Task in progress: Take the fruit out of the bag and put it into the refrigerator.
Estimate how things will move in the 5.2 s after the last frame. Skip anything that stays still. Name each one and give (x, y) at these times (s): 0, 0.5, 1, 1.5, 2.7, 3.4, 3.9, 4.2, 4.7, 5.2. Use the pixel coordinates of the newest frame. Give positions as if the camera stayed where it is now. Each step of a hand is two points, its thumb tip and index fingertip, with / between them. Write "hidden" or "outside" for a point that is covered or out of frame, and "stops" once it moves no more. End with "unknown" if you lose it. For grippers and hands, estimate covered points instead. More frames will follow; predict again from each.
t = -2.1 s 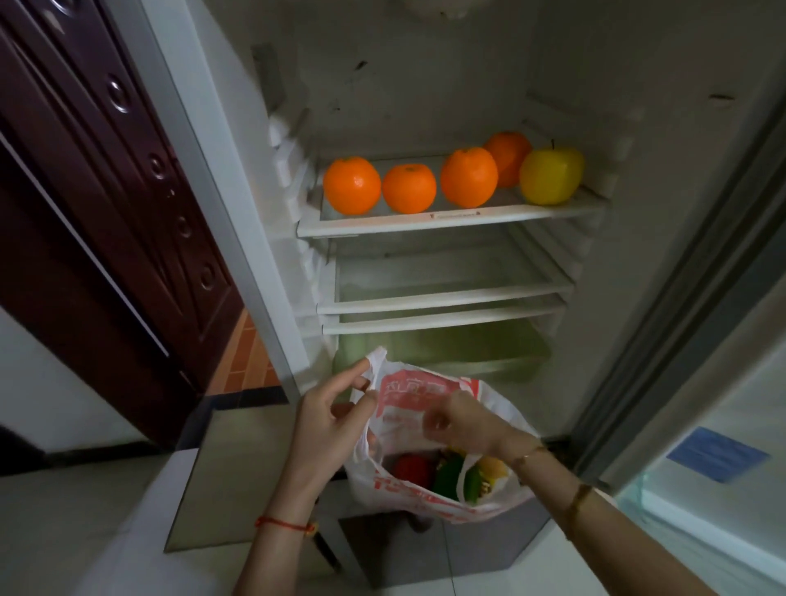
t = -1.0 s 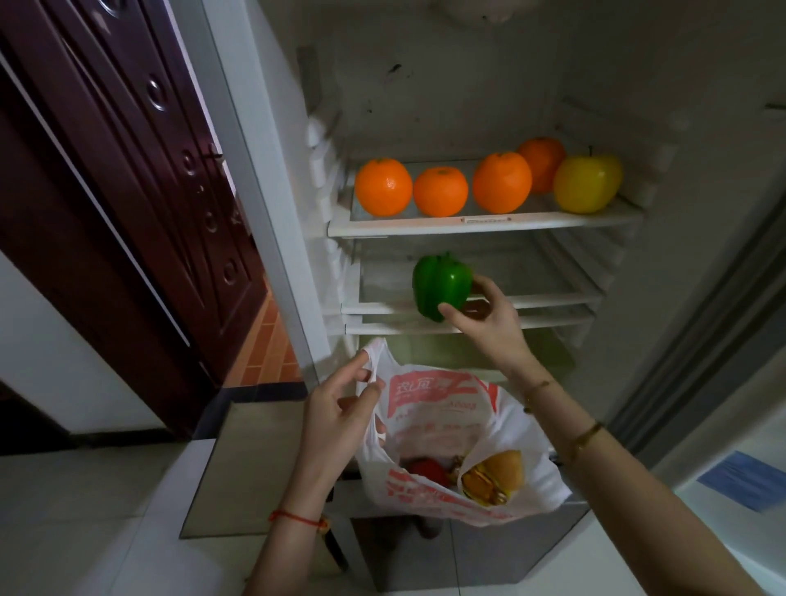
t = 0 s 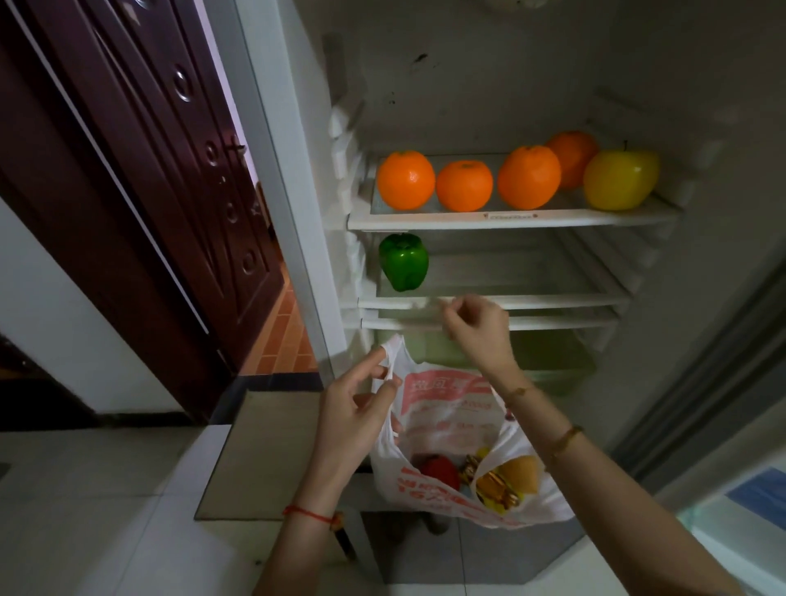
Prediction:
white plastic bag with red print: (464, 445) (471, 452) (470, 452) (471, 449) (466, 450) (478, 465) (476, 460) (474, 456) (473, 442) (473, 437)
red bell pepper: (438, 472) (438, 472) (433, 465) (449, 363) (451, 263) stops
yellow potato: (519, 474) (519, 474) (519, 474) (519, 474) (519, 474) (507, 459) (507, 462) (501, 446) (513, 300) (507, 268)
left hand: (391, 380)/(383, 340) (390, 401)/(388, 360) (392, 400)/(388, 359) (395, 371)/(381, 335) (407, 379)/(400, 341) (416, 408)/(412, 365) (415, 404)/(407, 360) (414, 392)/(406, 349) (416, 370)/(407, 330) (413, 368)/(413, 326)
right hand: (444, 305)/(448, 323) (429, 470)/(447, 439) (417, 471)/(434, 443) (454, 374)/(460, 346) (458, 348)/(456, 360) (495, 454)/(510, 457) (506, 445)/(507, 450) (499, 445)/(498, 441) (508, 297)/(527, 285) (495, 266)/(535, 249)

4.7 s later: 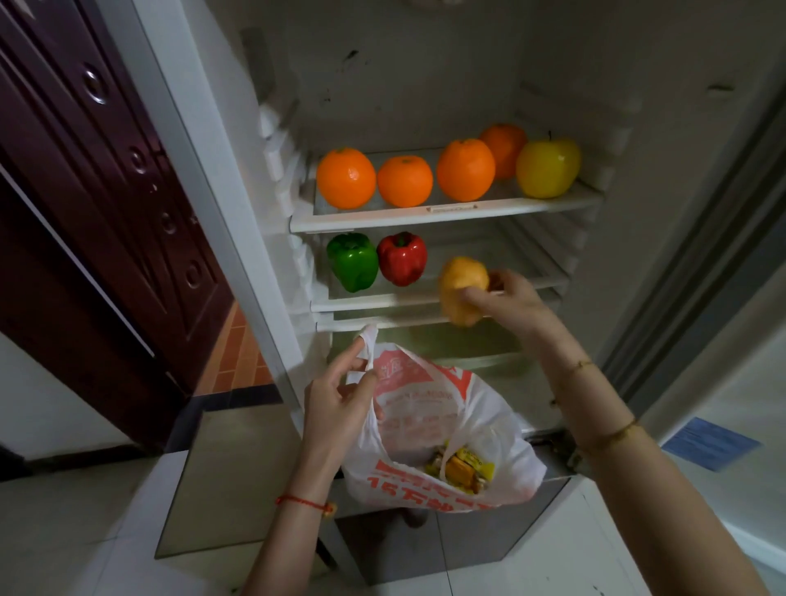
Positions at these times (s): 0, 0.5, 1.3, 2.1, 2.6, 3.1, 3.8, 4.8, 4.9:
white plastic bag with red print: (436, 433) (436, 427) (432, 438) (442, 434) (434, 434) (431, 431) (437, 456) (456, 459) (458, 462)
yellow potato: (463, 290) (456, 259) (448, 262) stops
yellow and gold wrapped snacks: (467, 469) (467, 469) (467, 469) (441, 457) (427, 454) (421, 451) (469, 428) (662, 491) (654, 492)
left hand: (375, 369)/(362, 330) (372, 367)/(367, 325) (377, 390)/(363, 348) (390, 420)/(383, 373) (384, 422)/(383, 383) (376, 421)/(382, 385) (409, 395)/(399, 347) (424, 389)/(414, 338) (423, 389)/(414, 337)
right hand: (458, 288)/(476, 275) (445, 259)/(481, 239) (430, 437)/(428, 423) (453, 457)/(461, 462) (433, 478)/(434, 453) (417, 452)/(422, 446) (467, 435)/(473, 440) (650, 501)/(670, 522) (640, 504)/(661, 520)

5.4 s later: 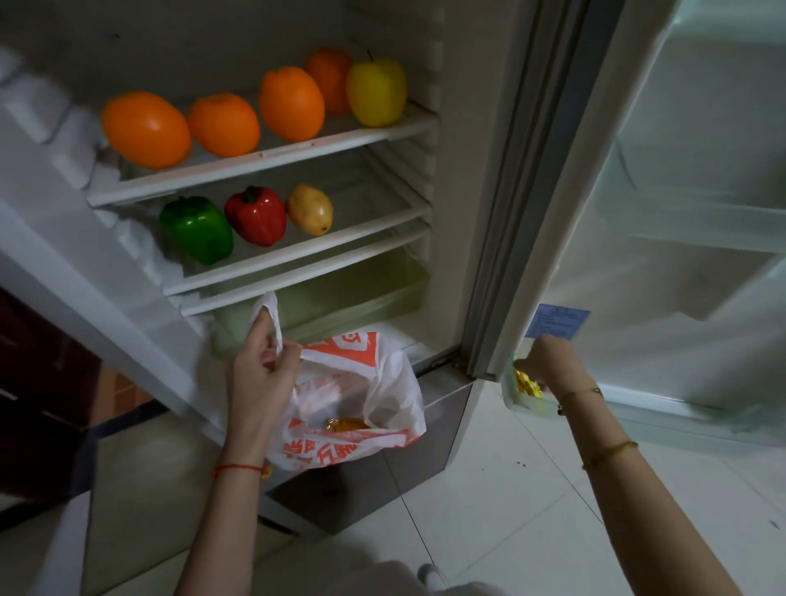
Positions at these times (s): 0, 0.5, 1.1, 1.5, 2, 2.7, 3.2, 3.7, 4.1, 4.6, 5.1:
white plastic bag with red print: (346, 397) (327, 398) (322, 389) (324, 390) (333, 405) (344, 404) (347, 404) (344, 400) (334, 402) (308, 403) (317, 407)
gold wrapped snack: (346, 425) (346, 425) (337, 428) (339, 427) (353, 390) (544, 380) (526, 370) (522, 371) stops
left hand: (295, 343)/(273, 295) (278, 356)/(253, 314) (264, 388)/(253, 348) (270, 384)/(259, 340) (308, 343)/(281, 299) (322, 346)/(296, 293) (316, 347)/(291, 294) (303, 346)/(276, 298) (281, 351)/(255, 311) (248, 402)/(228, 362) (260, 399)/(233, 348)
right hand: (522, 363)/(533, 372) (347, 392)/(347, 396) (337, 421)/(340, 415) (329, 429)/(335, 416) (340, 393)/(355, 383) (532, 377)/(544, 388) (519, 373)/(534, 383) (515, 361)/(524, 363) (356, 376)/(360, 372) (324, 449)/(317, 420) (328, 448)/(334, 426)

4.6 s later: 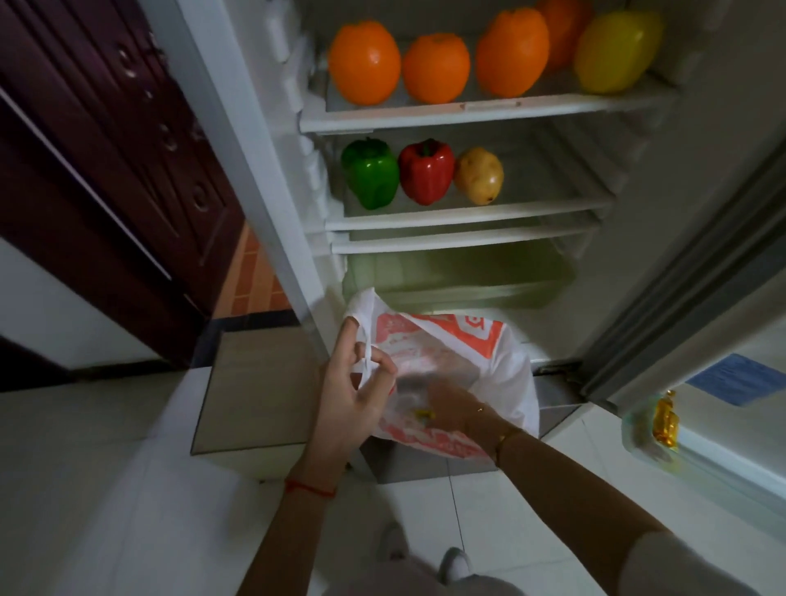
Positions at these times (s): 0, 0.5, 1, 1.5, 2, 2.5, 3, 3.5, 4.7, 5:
white plastic bag with red print: (448, 379) (455, 386) (452, 377) (451, 377) (474, 383) (485, 389) (483, 390) (487, 393) (449, 384) (456, 380)
blue and yellow wrapped snack: (424, 415) (430, 420) (421, 388) (414, 392) (463, 399) (630, 376) (679, 422) (666, 417) (662, 424) (662, 424)
left hand: (390, 357)/(386, 314) (400, 357)/(391, 302) (390, 353)/(382, 306) (387, 342)/(380, 306) (426, 313)/(429, 266) (452, 307)/(451, 260) (445, 309)/(444, 263) (440, 310)/(448, 260) (357, 320)/(358, 277) (373, 310)/(371, 264)
right hand: (418, 417)/(417, 388) (419, 416)/(428, 398) (434, 392)/(428, 378) (418, 394)/(422, 382) (436, 378)/(445, 380) (624, 386)/(625, 388) (663, 416)/(678, 444) (653, 427)/(676, 442) (364, 363)/(365, 342) (379, 362)/(386, 355)

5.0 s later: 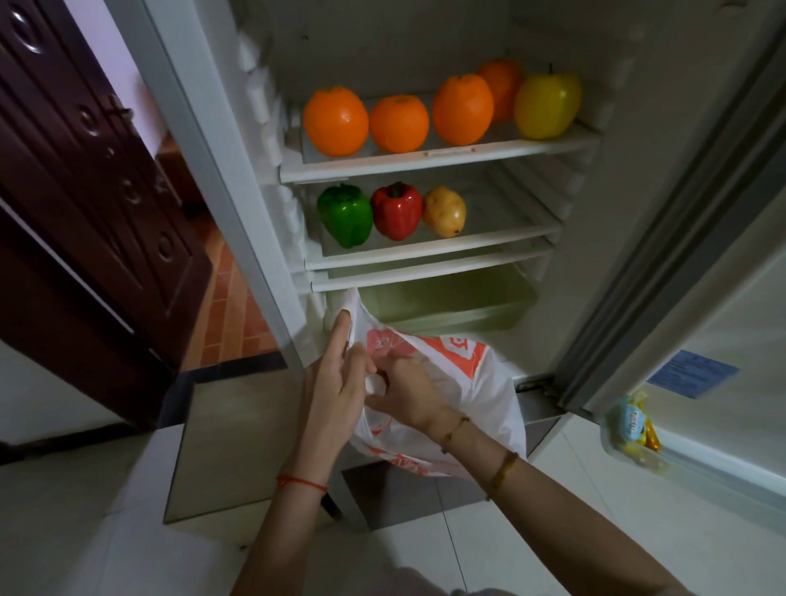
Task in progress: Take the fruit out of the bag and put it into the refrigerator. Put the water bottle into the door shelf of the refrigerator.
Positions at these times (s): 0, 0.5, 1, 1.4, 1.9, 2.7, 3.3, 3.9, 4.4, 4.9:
white plastic bag with red print: (442, 399) (458, 421) (479, 427) (485, 447) (513, 460) (510, 458) (349, 479) (162, 484) (173, 410) (262, 435)
clear water bottle with red label: (378, 399) (493, 421) (767, 483) outside (784, 457) (779, 462) stops
left hand: (358, 341)/(352, 299) (491, 345)/(498, 285) (671, 420)/(674, 360) (718, 447)/(706, 384) (694, 455)/(670, 393) (567, 469)/(513, 414) (224, 529)/(158, 480) (45, 383)/outside (139, 386)/(105, 371) (209, 442)/(210, 447)
right hand: (365, 394)/(371, 386) (490, 379)/(522, 394) outside outside outside (709, 414)/(710, 414) (407, 438)/(408, 437) (247, 392)/(248, 385) (221, 391)/(225, 384) (231, 451)/(231, 451)

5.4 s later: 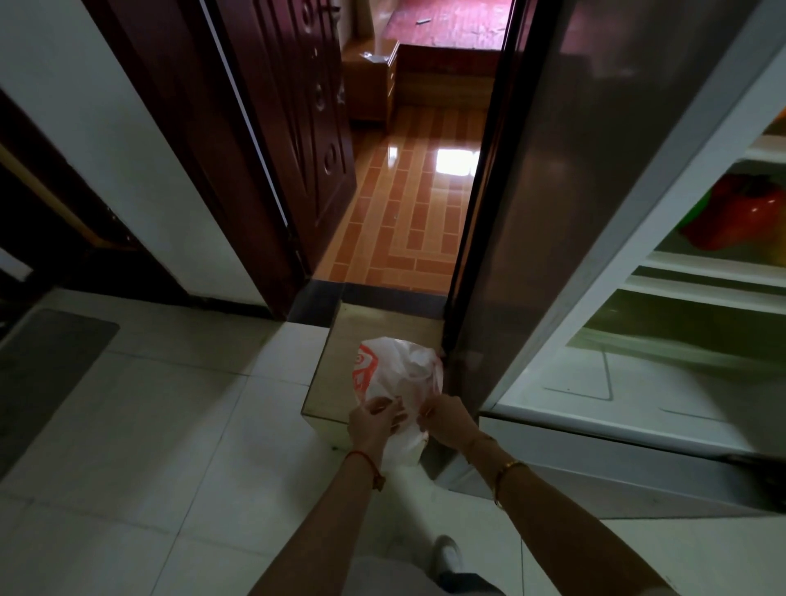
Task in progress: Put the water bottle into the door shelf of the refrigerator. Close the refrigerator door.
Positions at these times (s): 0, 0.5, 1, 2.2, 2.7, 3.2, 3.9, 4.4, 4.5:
white plastic bag with red print: (398, 383) (414, 357) (421, 363) (385, 378) (385, 378) (385, 378) hidden hidden hidden
left hand: (404, 402)/(400, 404) (422, 359)/(416, 363) (413, 383)/(409, 383) (591, 500)/(606, 469) outside outside unknown
right hand: (420, 415)/(421, 418) (440, 360)/(445, 351) (459, 378)/(456, 379) (747, 584)/(783, 552) outside unknown

